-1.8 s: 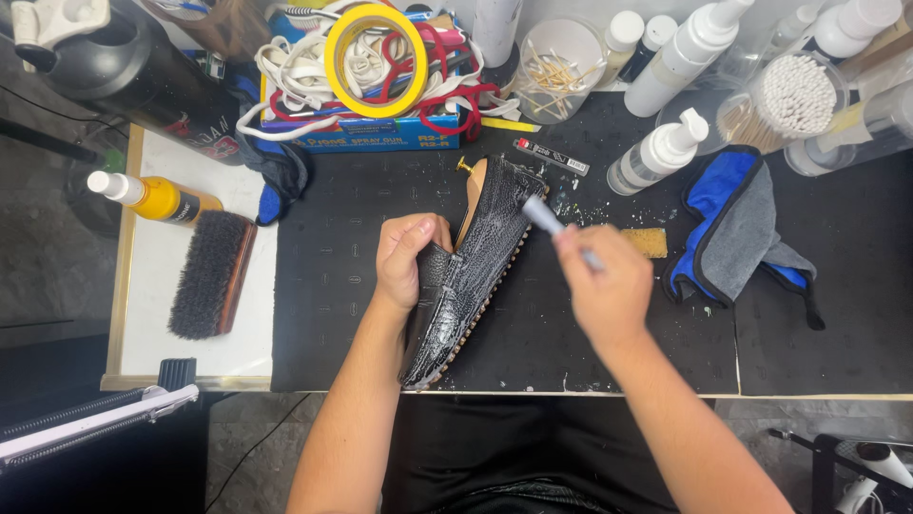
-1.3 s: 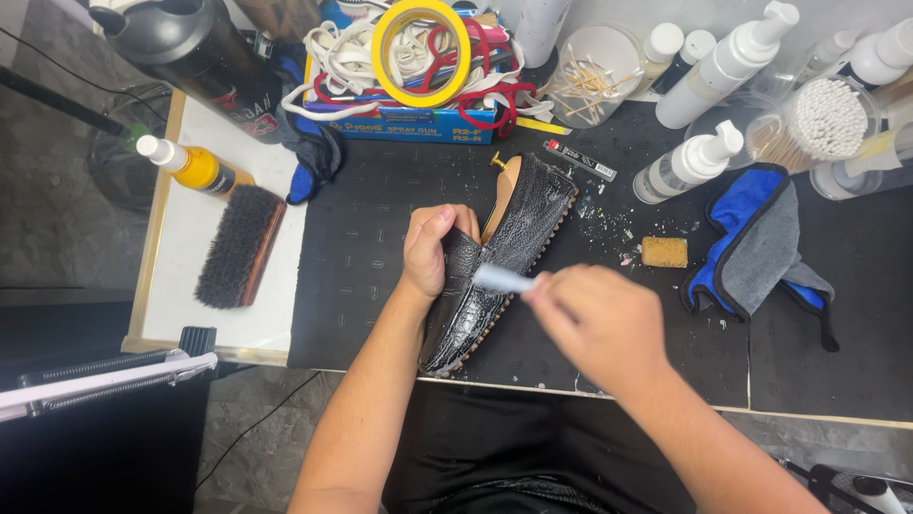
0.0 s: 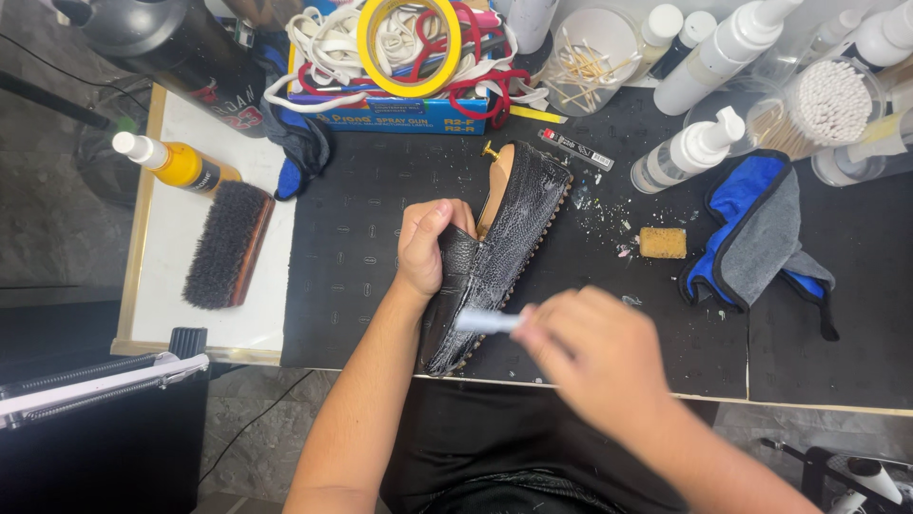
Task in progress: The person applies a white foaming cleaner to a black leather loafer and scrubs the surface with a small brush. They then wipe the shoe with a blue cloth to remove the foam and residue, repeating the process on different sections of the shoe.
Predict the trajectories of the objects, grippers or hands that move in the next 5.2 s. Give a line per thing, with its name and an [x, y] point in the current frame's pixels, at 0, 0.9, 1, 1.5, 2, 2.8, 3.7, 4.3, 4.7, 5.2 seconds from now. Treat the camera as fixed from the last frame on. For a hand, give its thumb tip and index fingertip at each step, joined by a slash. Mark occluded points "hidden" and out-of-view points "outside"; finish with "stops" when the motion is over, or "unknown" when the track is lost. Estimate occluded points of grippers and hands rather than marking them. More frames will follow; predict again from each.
small white toothbrush: [516, 327] [546, 301] [571, 261] [530, 276] [579, 231] [578, 160] [495, 332] [463, 373] [518, 341] [590, 193]
left hand: [444, 206]/[461, 244] [442, 208]/[461, 246] [440, 204]/[461, 243] [438, 199]/[456, 241] [449, 206]/[457, 243] [458, 209]/[466, 245] [453, 205]/[462, 243] [458, 212]/[467, 245] stops
right hand: [523, 335]/[531, 326] [549, 299]/[564, 301] [566, 275]/[579, 277] [542, 273]/[551, 268] [578, 229]/[589, 242] [574, 176]/[587, 181] [516, 328]/[531, 325] [493, 387]/[492, 376] [524, 335]/[533, 328] [584, 201]/[600, 211]

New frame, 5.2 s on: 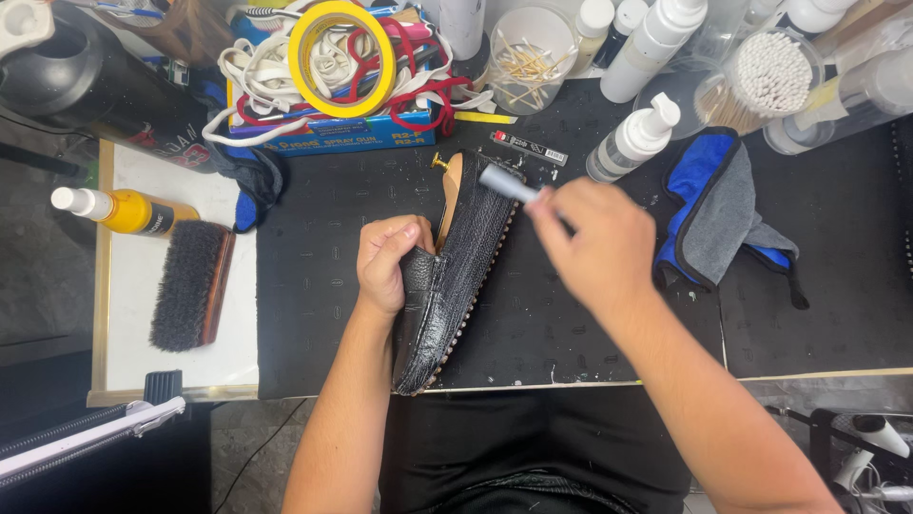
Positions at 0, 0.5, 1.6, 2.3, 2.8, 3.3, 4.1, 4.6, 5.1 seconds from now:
black leather loafer: [454, 270] [451, 267] [448, 273] [448, 276] [429, 282] [427, 282] [447, 265] [452, 269] [448, 260]
small white toothbrush: [535, 198] [518, 223] [574, 198] [555, 206] stops
blue and grey cloth: [716, 210] [716, 210] [716, 210] [743, 238] [457, 176] [460, 265] [412, 331] [378, 371] [393, 382]
left hand: [411, 229]/[426, 260] [403, 227]/[417, 260] [403, 235]/[416, 266] [393, 241]/[417, 268] [393, 242]/[410, 270] [398, 243]/[412, 270] [402, 227]/[410, 262] [417, 232]/[421, 263] [408, 228]/[413, 258]
right hand: [530, 207]/[548, 214] [512, 235]/[525, 230] [582, 224]/[581, 198] [753, 241]/[786, 213] [476, 208]/[465, 155] [467, 288]/[471, 262] [454, 357]/[417, 347] [394, 412]/[380, 381] [425, 390]/[417, 374]

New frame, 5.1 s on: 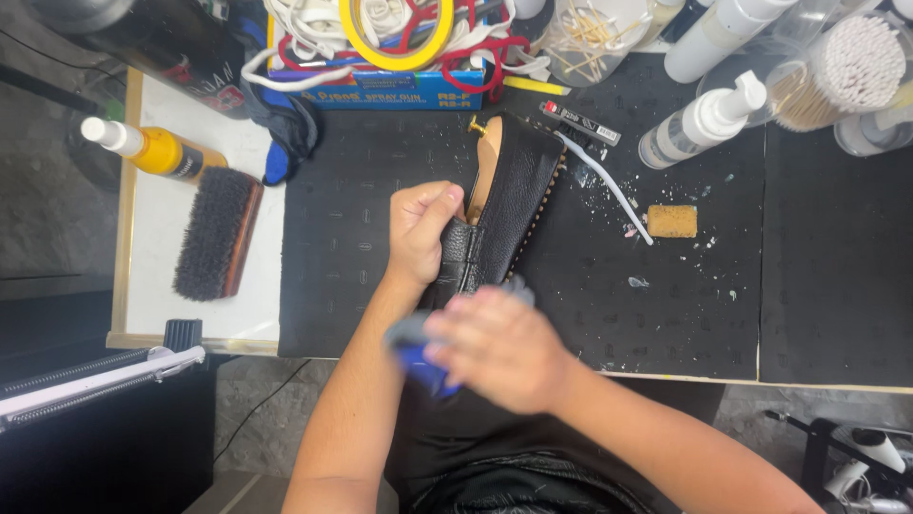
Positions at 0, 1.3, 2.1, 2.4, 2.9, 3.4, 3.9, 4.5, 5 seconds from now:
black leather loafer: [492, 231] [477, 262] [469, 256] [479, 248] [466, 274] [483, 280] [481, 290] [497, 252] [513, 244]
blue and grey cloth: [424, 350] [529, 215] [509, 244] [546, 186] [567, 213] [616, 254] [625, 290] [621, 269] [628, 282]
left hand: [454, 193]/[456, 225] [490, 215]/[445, 234] [475, 191]/[458, 224] [477, 193]/[464, 220] [433, 198]/[423, 249] [458, 191]/[441, 244] [440, 191]/[449, 242] [365, 245]/[396, 237] [472, 278]/[390, 222]
right hand: [460, 360]/[455, 343] [507, 241]/[524, 174] [492, 280]/[499, 209] [544, 160]/[549, 141] [559, 220]/[557, 183] [625, 187]/[595, 183] [632, 210]/[594, 209] [611, 260]/[628, 191] [678, 225]/[650, 195]

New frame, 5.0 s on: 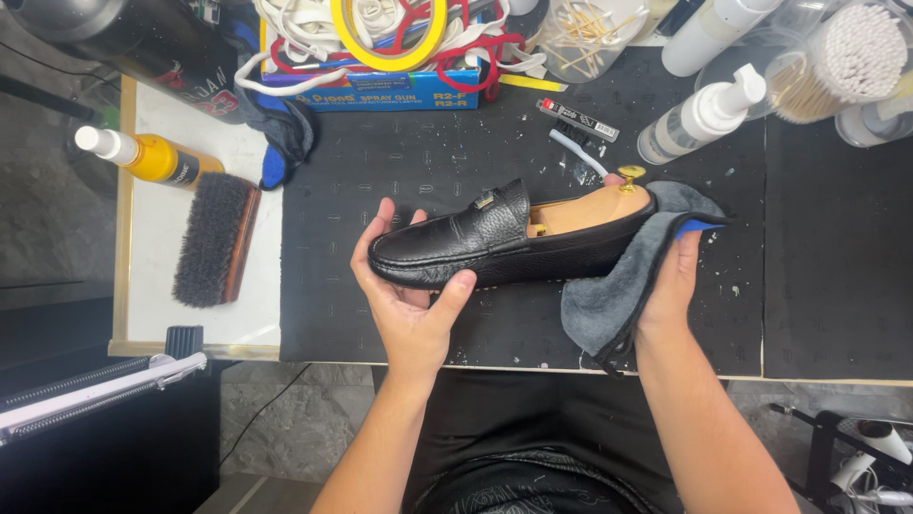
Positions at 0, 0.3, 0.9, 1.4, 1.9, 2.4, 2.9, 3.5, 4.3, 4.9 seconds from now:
black leather loafer: [511, 240] [514, 236] [460, 273] [472, 240] [510, 252] [506, 233] stops
blue and grey cloth: [628, 278] [636, 281] [640, 344] [771, 270] stops
foam cleaner pump bottle: [696, 120] [696, 120] [696, 120] [696, 120] [696, 120] [696, 120] [696, 120] [715, 117] [615, 161] [608, 189]
left hand: [468, 276]/[383, 219] [382, 248]/[366, 211] [374, 229]/[473, 195] [391, 185]/[501, 173] [491, 291]/[492, 177] [467, 268]/[443, 194] [488, 230]/[521, 149] [476, 222]/[510, 159] [480, 216]/[510, 174] [476, 213]/[511, 167]
right hand: [680, 220]/[651, 189] [697, 220]/[643, 189] [678, 328]/[647, 283] [768, 240]/[812, 195] [580, 292]/[532, 240] [533, 261]/[525, 222] [533, 274]/[542, 233] [674, 127]/[733, 66] [607, 197]/[585, 115] [598, 220]/[579, 148]

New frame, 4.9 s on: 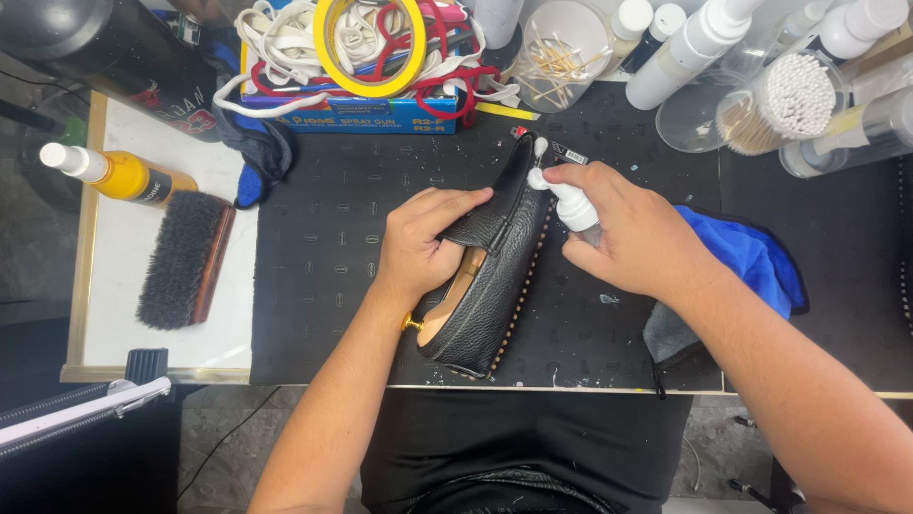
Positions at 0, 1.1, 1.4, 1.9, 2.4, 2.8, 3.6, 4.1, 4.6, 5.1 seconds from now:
small white toothbrush: [578, 205] [578, 205] [578, 205] [578, 205] [578, 205] [578, 205] [578, 205] [583, 198] [625, 222] [603, 247]
foam cleaner pump bottle: [578, 211] [541, 341] [526, 361] [504, 383] [537, 354] [537, 336] [678, 168] [684, 161] stops
left hand: [452, 234]/[486, 190] [484, 221]/[479, 202] [480, 221]/[475, 200] [480, 219]/[474, 203] [476, 219]/[473, 203] [480, 219]/[474, 204] [466, 235]/[489, 190] [474, 238]/[491, 208] [464, 242]/[498, 210] [473, 242]/[496, 211]
right hand: [569, 240]/[549, 173] [535, 358]/[505, 306] [516, 385]/[482, 337] [507, 411]/[465, 370] [531, 374]/[508, 319] [538, 363]/[504, 303] [644, 197]/[738, 120] [587, 219]/[588, 189] [636, 245]/[630, 222] [614, 244]/[612, 227]

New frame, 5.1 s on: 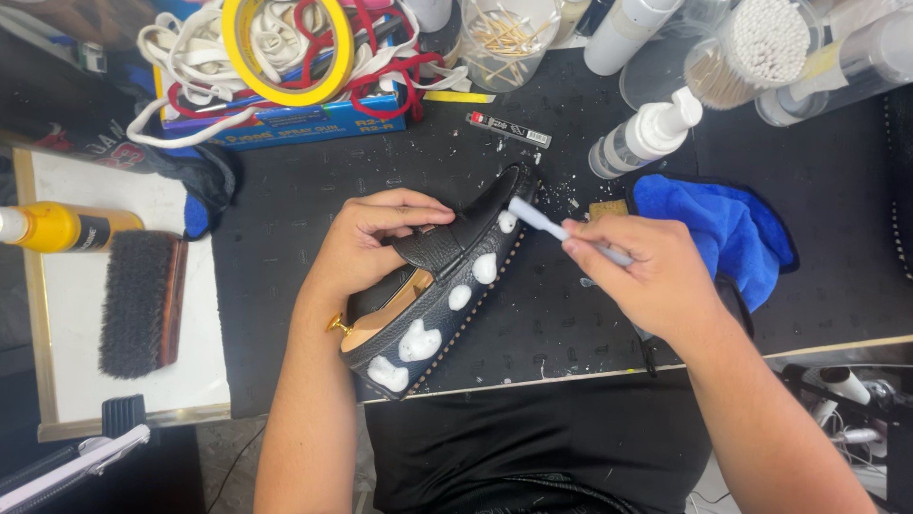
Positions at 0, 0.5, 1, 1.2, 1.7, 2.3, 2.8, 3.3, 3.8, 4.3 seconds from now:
black leather loafer: [444, 277] [444, 272] [441, 271] [441, 270] [438, 267] [436, 256] stops
small white toothbrush: [568, 236] [575, 204] [564, 208] [568, 185] [557, 186] [543, 197] [539, 247] [503, 273] [549, 176] [533, 202]
left hand: [430, 248]/[449, 214] [424, 241]/[443, 206] [423, 240]/[442, 207] [428, 237]/[439, 204] [427, 234]/[436, 202] [428, 219]/[430, 186] [437, 222]/[439, 180] stops
right hand: [575, 235]/[573, 216] [583, 216]/[582, 200] [571, 221]/[567, 205] [577, 204]/[574, 186] [558, 199]/[556, 184] [545, 229]/[550, 219] [549, 265]/[544, 240] [517, 270]/[523, 253] [553, 202]/[555, 183] [536, 211]/[539, 192]

